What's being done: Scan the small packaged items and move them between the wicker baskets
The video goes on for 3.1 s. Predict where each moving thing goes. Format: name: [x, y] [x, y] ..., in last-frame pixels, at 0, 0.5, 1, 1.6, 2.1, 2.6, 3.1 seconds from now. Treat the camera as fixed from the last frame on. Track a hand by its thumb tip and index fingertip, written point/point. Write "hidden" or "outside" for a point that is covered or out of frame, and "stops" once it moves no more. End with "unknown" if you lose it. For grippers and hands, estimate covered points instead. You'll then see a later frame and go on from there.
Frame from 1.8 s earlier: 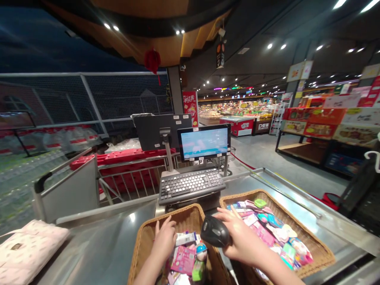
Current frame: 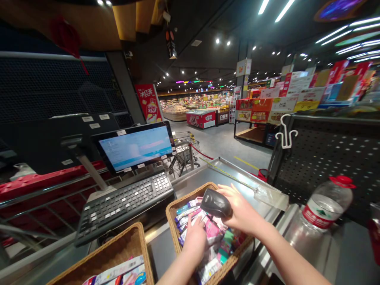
black handheld barcode scanner: [216, 203] [217, 202] [211, 203] [189, 214] [167, 222] [153, 232] [129, 263]
slim white box with blue end: hidden [192, 204] [181, 195] [160, 199] [148, 207] [138, 226] [119, 274]
right hand: [224, 217]/[212, 198] [224, 215]/[212, 196] [221, 216]/[205, 195] [202, 226]/[183, 208] [178, 236]/[164, 223] [165, 246]/[148, 229] [141, 280]/[128, 260]

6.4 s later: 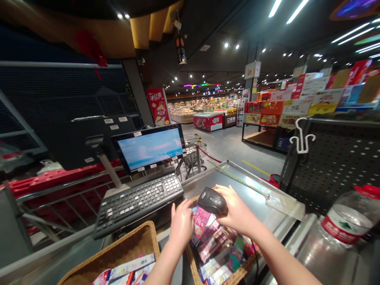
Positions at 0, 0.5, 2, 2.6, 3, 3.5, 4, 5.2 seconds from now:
black handheld barcode scanner: [213, 202] [201, 209] [156, 242] [139, 265] [130, 276] [185, 235] [224, 210] [219, 203]
flat pink packet: [201, 222] [179, 215] [125, 247] outside outside outside hidden hidden
left hand: [191, 216]/[196, 217] [167, 214]/[172, 219] [113, 249]/[120, 252] outside outside [146, 264]/[149, 257] [201, 238]/[201, 224] unknown
right hand: [220, 216]/[209, 202] [209, 222]/[197, 208] [169, 258]/[153, 244] [149, 284]/[136, 264] outside/[127, 277] [191, 253]/[179, 226] [226, 226]/[219, 201] [226, 217]/[215, 198]

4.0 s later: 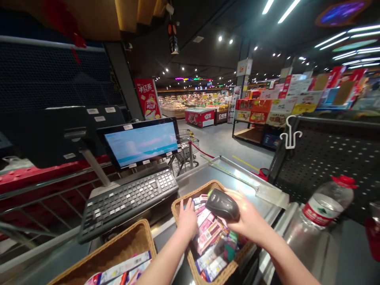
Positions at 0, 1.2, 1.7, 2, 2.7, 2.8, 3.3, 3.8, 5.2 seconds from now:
black handheld barcode scanner: [223, 205] [217, 198] [209, 202] [207, 203] [198, 211] [193, 213] [177, 225] [165, 231] [192, 218]
slim white box with blue end: hidden hidden [181, 215] [180, 207] [168, 194] [165, 194] [152, 202] [144, 210] [124, 267]
right hand: [225, 220]/[218, 196] [225, 211]/[213, 193] [216, 216]/[206, 196] [214, 216]/[202, 197] [208, 225]/[193, 207] [204, 228]/[188, 212] [191, 241]/[172, 223] [177, 247]/[161, 232] [200, 234]/[190, 216]

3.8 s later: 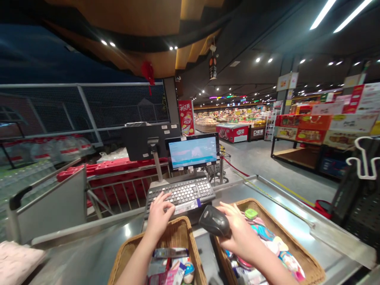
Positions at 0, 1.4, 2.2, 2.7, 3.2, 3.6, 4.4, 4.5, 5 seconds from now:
black handheld barcode scanner: [214, 222] [237, 219] [261, 211] [262, 210] [258, 208] [253, 211] [231, 224] [228, 225] [219, 228]
slim white box with blue end: [187, 207] [172, 251] stops
slim pink and maroon box: [242, 247] [242, 247] [251, 237] [246, 225] [232, 202] [227, 194] [205, 197] [203, 199] [192, 205]
left hand: [173, 207]/[173, 213] [218, 251]/[218, 239] [244, 240]/[249, 234] [237, 227]/[239, 223] [221, 205]/[224, 201] [215, 197]/[217, 192] [194, 201]/[196, 195] [192, 203]/[195, 197] [182, 208]/[185, 203]
right hand: [226, 238]/[212, 222] [245, 236]/[235, 217] [266, 224]/[258, 205] [265, 223]/[258, 203] [261, 221]/[254, 201] [258, 226]/[249, 206] [240, 243]/[227, 217] [238, 244]/[224, 217] [229, 247]/[213, 220]

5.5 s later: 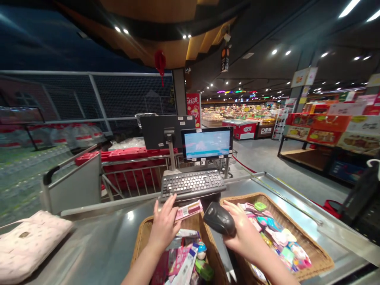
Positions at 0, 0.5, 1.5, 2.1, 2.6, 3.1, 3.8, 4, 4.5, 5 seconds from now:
black handheld barcode scanner: [220, 219] [207, 231] [267, 209] [279, 200] [276, 196] [279, 199] [282, 202] [284, 202] [281, 201] [276, 202]
slim pink and maroon box: [189, 211] [167, 236] [178, 243] hidden hidden hidden hidden hidden hidden hidden
flat pink packet: hidden [250, 230] [250, 230] [250, 230] hidden hidden [255, 235] [254, 234] [245, 214] [237, 205]
left hand: [177, 218]/[180, 213] [157, 248]/[161, 241] [243, 230]/[237, 214] [254, 237]/[257, 220] unknown
right hand: [230, 237]/[215, 215] [214, 248]/[202, 228] [272, 223]/[262, 203] [284, 213]/[274, 193] [283, 209]/[273, 191] [282, 210]/[275, 192] [289, 216]/[278, 196] [290, 216]/[280, 196] [284, 214]/[274, 195] [281, 215]/[271, 197]

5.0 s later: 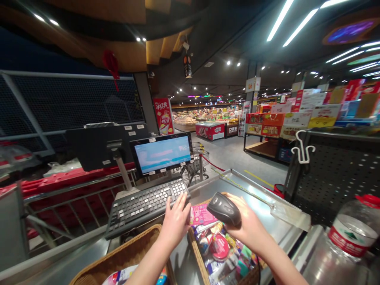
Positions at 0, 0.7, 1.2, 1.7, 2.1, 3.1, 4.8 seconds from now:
black handheld barcode scanner: [224, 210] [203, 215] [190, 222] [182, 228] [171, 238] [149, 260] [237, 203]
flat pink packet: [202, 215] [177, 207] [167, 210] [160, 214] [155, 236] outside hidden
left hand: [189, 223]/[191, 205] [156, 219]/[162, 203] [141, 224]/[147, 207] [129, 232]/[137, 213] unknown
right hand: [228, 224]/[219, 205] [212, 230]/[200, 217] [199, 237]/[187, 227] [190, 244]/[179, 224] [178, 255]/[169, 240] [152, 280]/[147, 262] [241, 216]/[232, 195]

